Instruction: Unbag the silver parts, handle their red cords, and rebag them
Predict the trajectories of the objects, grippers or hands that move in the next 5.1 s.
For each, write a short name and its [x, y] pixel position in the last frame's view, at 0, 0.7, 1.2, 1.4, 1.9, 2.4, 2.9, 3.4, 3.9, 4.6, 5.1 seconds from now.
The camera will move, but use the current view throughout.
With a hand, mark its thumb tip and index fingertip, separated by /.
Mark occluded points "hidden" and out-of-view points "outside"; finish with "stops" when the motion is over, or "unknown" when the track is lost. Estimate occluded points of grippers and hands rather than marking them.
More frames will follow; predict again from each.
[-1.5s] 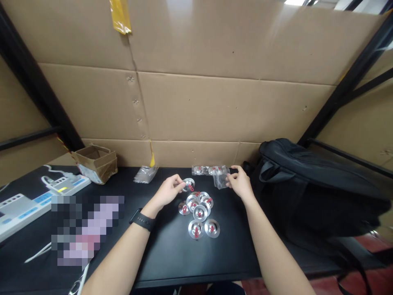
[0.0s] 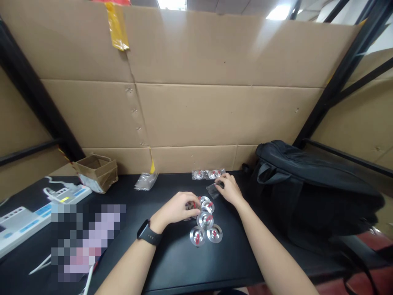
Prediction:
small clear plastic bag: [214, 190] [195, 182] [176, 175] [141, 179] [147, 179] [148, 176] [135, 177] [134, 179] stops
silver disc with red cord: [211, 175] [211, 175] [211, 175] [211, 175] [211, 175] [211, 175] [211, 175] [211, 175] [212, 182] [197, 183] [195, 186]
small clear plastic bag: [211, 175] [211, 175] [211, 175] [211, 175] [211, 175] [211, 175] [211, 175] [211, 175] [211, 181] [197, 183] [195, 184]
left hand: [199, 212]/[202, 208] [199, 199]/[206, 187] [179, 180]/[184, 178] [139, 168]/[142, 167] [146, 189]/[150, 183] [149, 185]/[149, 185] [136, 184]/[133, 183] [141, 184]/[132, 181] [175, 183]/[176, 173] [193, 189]/[194, 179] [193, 187]/[192, 181]
right hand: [218, 185]/[215, 182] [202, 186]/[204, 188] [209, 177]/[211, 176] [210, 177]/[212, 175] [205, 185]/[206, 180] [208, 184]/[208, 180] [216, 185]/[213, 174] [213, 187]/[209, 177] [212, 187]/[211, 180] [201, 188]/[202, 180] [198, 191]/[200, 182]

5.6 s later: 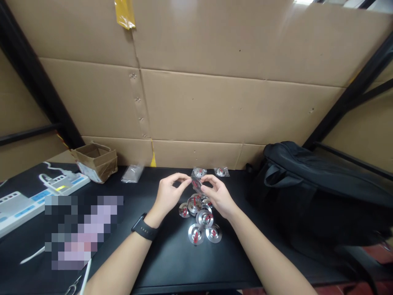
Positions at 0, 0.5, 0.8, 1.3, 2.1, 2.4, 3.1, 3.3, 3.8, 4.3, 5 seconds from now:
silver disc with red cord: [197, 184] [205, 180] [205, 182] [200, 185] [196, 198] [197, 201] stops
small clear plastic bag: [196, 182] [202, 180] [201, 181] [199, 183] [217, 173] [205, 177] [160, 161] [124, 160] [135, 172] [142, 171] [139, 172]
left hand: [191, 180]/[191, 181] [192, 183]/[189, 187] [193, 184]/[195, 183] [194, 186]/[196, 184] [195, 195]/[193, 202] [197, 197]/[192, 197] [152, 165]/[147, 159] [123, 169]/[110, 162] [135, 175]/[135, 169] [136, 176]/[141, 174] [168, 178]/[173, 176]
right hand: [203, 188]/[204, 181] [212, 179]/[211, 176] [211, 179]/[212, 177] [207, 183]/[210, 182] [224, 174]/[232, 168] [213, 180]/[219, 171] [206, 184]/[211, 174] [207, 185]/[210, 174] [206, 186]/[209, 175] [215, 182]/[212, 178] [209, 186]/[205, 184]

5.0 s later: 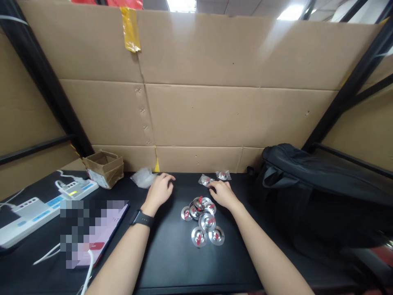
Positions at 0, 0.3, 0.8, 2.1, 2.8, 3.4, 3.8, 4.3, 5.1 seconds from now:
silver disc with red cord: [206, 181] [208, 183] [206, 186] [194, 184] [198, 182] [201, 185] stops
small clear plastic bag: [205, 180] [207, 183] [205, 186] [196, 184] [199, 181] [197, 182] [150, 167] [133, 167] [140, 170]
left hand: [171, 183]/[175, 180] [184, 190]/[191, 187] [191, 189]/[198, 183] [191, 179]/[192, 177] [193, 181]/[194, 175] [190, 179]/[188, 173] [148, 170]/[144, 164] [132, 171]/[118, 164] [140, 173]/[130, 168]
right hand: [211, 190]/[207, 188] [215, 186]/[210, 179] [212, 183]/[210, 182] [207, 189]/[203, 186] [206, 186]/[205, 182] [206, 185]/[205, 186] [208, 183]/[207, 185] stops

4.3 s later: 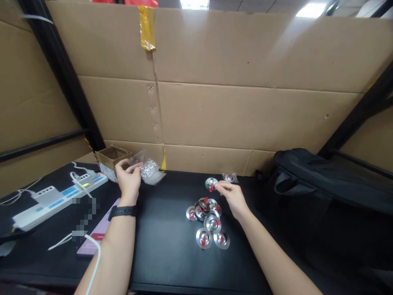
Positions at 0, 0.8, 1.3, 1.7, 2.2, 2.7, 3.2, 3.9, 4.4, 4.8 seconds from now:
silver disc with red cord: [211, 184] [210, 185] [211, 185] [211, 185] [211, 184] [211, 185] [211, 185] [213, 195] [211, 200] [211, 200]
small clear plastic bag: [141, 163] [148, 167] [179, 178] [150, 171] [152, 171] [147, 171] [147, 172] [149, 173] stops
left hand: [140, 168]/[128, 159] [148, 169]/[138, 164] [178, 179]/[177, 178] [149, 174]/[147, 173] [149, 172]/[143, 168] [163, 178]/[160, 177] [162, 179]/[158, 176] [166, 180]/[158, 171] [168, 180]/[161, 171] [173, 177]/[171, 168]
right hand: [216, 185]/[215, 188] [215, 186]/[214, 189] [215, 186]/[215, 187] [215, 186]/[214, 187] [216, 186]/[215, 188] [216, 186]/[215, 188] [217, 186]/[215, 188] [216, 193]/[216, 195] [224, 187]/[222, 184] [227, 188]/[226, 175]

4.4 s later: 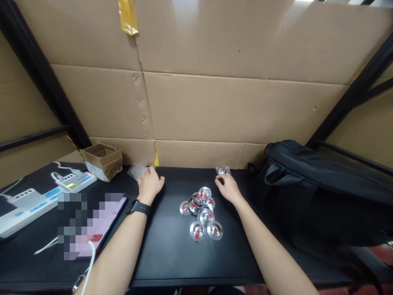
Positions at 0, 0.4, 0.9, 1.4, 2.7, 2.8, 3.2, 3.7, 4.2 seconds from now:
silver disc with red cord: [222, 170] [220, 177] [217, 181] [211, 177] [193, 178] [191, 181] [189, 189] hidden hidden
small clear plastic bag: [222, 170] [220, 176] [216, 181] [205, 173] [210, 172] [212, 169] [206, 172] [198, 179] [200, 189]
left hand: [161, 176]/[153, 167] [165, 174]/[163, 165] [182, 178]/[185, 171] [198, 183]/[202, 177] [189, 178]/[189, 180] [188, 179]/[188, 182] [189, 186]/[187, 180] [196, 181]/[197, 180] [192, 180]/[194, 177]
right hand: [217, 180]/[215, 178] [220, 182]/[219, 169] [221, 181]/[216, 178] [213, 175]/[210, 171] [218, 174]/[220, 170] [221, 172]/[224, 168] [214, 180]/[219, 166] [204, 183]/[205, 174] [205, 182]/[203, 182]

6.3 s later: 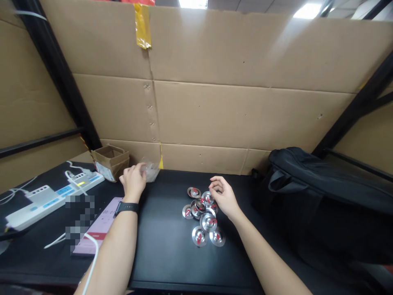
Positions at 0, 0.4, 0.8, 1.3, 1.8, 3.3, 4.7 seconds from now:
silver disc with red cord: [194, 193] [194, 193] [194, 193] [194, 193] [194, 192] [201, 188] [226, 188]
left hand: [144, 171]/[146, 166] [147, 177]/[145, 170] [148, 176]/[147, 175] [177, 177]/[183, 173] [193, 189]/[197, 187] [198, 183]/[200, 182] [194, 185]/[193, 183]
right hand: [210, 190]/[211, 182] [211, 189]/[212, 181] [212, 190]/[211, 183] [217, 195]/[209, 190] [209, 193]/[205, 190] [202, 194]/[205, 181] [201, 199]/[200, 180]

